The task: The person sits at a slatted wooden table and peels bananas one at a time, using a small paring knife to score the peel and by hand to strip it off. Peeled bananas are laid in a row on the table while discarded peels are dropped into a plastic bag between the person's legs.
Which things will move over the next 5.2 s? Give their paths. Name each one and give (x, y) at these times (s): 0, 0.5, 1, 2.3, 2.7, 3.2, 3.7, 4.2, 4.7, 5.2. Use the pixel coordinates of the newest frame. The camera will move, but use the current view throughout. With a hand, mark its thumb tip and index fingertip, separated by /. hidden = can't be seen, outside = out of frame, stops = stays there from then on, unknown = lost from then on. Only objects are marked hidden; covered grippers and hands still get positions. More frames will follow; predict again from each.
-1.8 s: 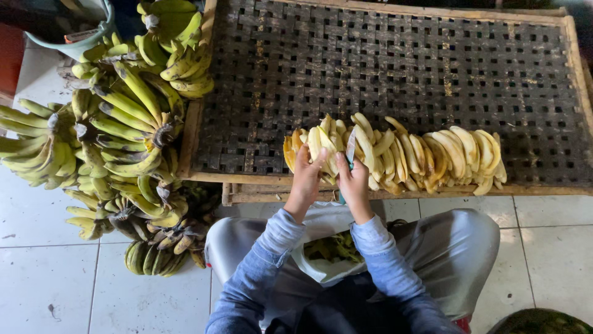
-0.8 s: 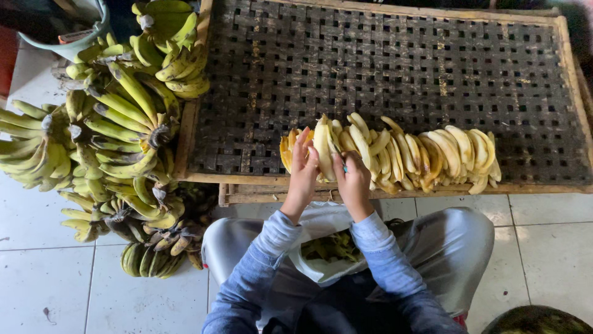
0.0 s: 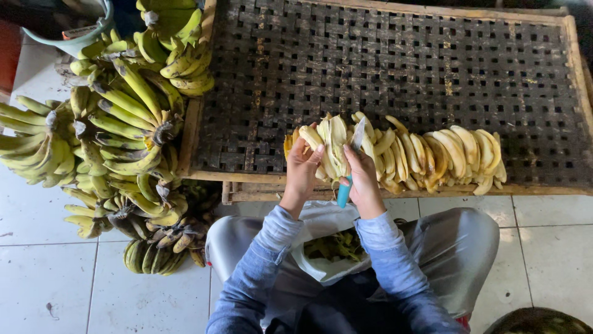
paring knife with teal handle: (351, 162) (388, 172) hidden (349, 207) (350, 172) (347, 172) (366, 167) (385, 192) (361, 196) (341, 163)
long curved banana: (314, 146) (324, 162) (318, 146) (328, 108) stops
small curved banana: hidden hidden hidden (246, 143) (335, 164) (333, 174) (332, 166) (314, 149) (320, 160) (326, 162)
yellow-green banana peel: (335, 148) (368, 158) (339, 245) hidden hidden hidden hidden hidden hidden hidden
left hand: (321, 146)/(313, 123) (323, 148)/(334, 138) (322, 133)/(308, 118) (246, 140)/(235, 130) (341, 171)/(335, 151) (339, 180)/(332, 165) (332, 170)/(337, 153) (307, 148)/(300, 132) (306, 144)/(304, 128) (318, 149)/(313, 133)
right hand: (350, 148)/(344, 146) (388, 160)/(376, 162) (354, 242)/(351, 239) (340, 210)/(340, 198) (348, 176)/(353, 151) (345, 180)/(349, 164) (350, 176)/(357, 154) (369, 181)/(364, 183) (345, 198)/(351, 196) (341, 160)/(342, 160)

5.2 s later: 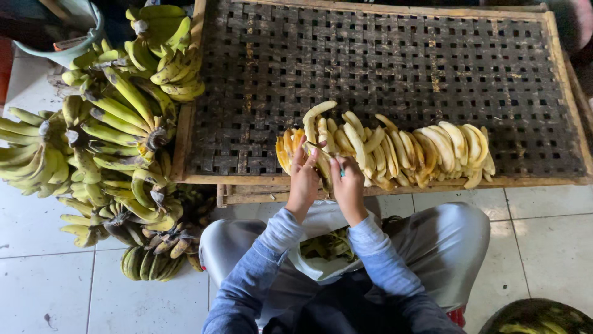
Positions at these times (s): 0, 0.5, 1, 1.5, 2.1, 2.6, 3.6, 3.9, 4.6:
paring knife with teal handle: (334, 162) (355, 170) (366, 172) (346, 180) (317, 190) (319, 185) (370, 161) (408, 147) hidden
small curved banana: (320, 162) (324, 156) (322, 154) (296, 146) (288, 152) (295, 156) (325, 168) (342, 161) (326, 146)
banana peel with pale inside: hidden (339, 155) (354, 150) (343, 244) stops
left hand: (311, 150)/(306, 134) (331, 156)/(324, 138) (319, 147)/(321, 127) (293, 136)/(277, 126) (263, 138)/(267, 124) (275, 139)/(281, 131) (323, 145)/(338, 144) (345, 138)/(347, 126) (334, 200)/(332, 188)
right hand: (333, 159)/(335, 160) (352, 152)/(343, 150) (373, 151)/(357, 141) (341, 225)/(343, 213) (318, 194)/(312, 173) (317, 187)/(314, 166) (345, 155)/(338, 137) (390, 141)/(392, 116) (363, 229)/(370, 224)

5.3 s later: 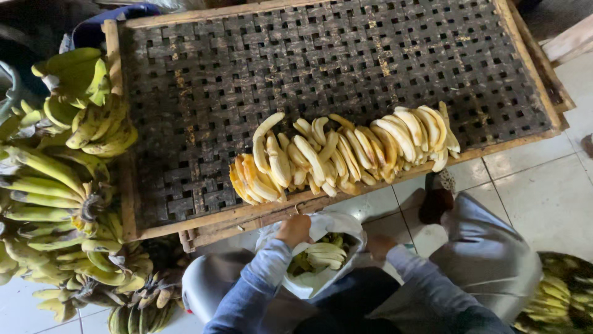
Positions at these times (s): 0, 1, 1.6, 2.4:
white plastic bag: (313, 253) (316, 253) (317, 243) (386, 215)
left hand: (311, 244)/(303, 228) (334, 230)/(319, 209) (319, 218)/(303, 207) (374, 214)/(366, 196)
right hand: (366, 255)/(364, 251) (398, 236)/(399, 233) (344, 247)/(350, 217) (407, 176)/(410, 163)

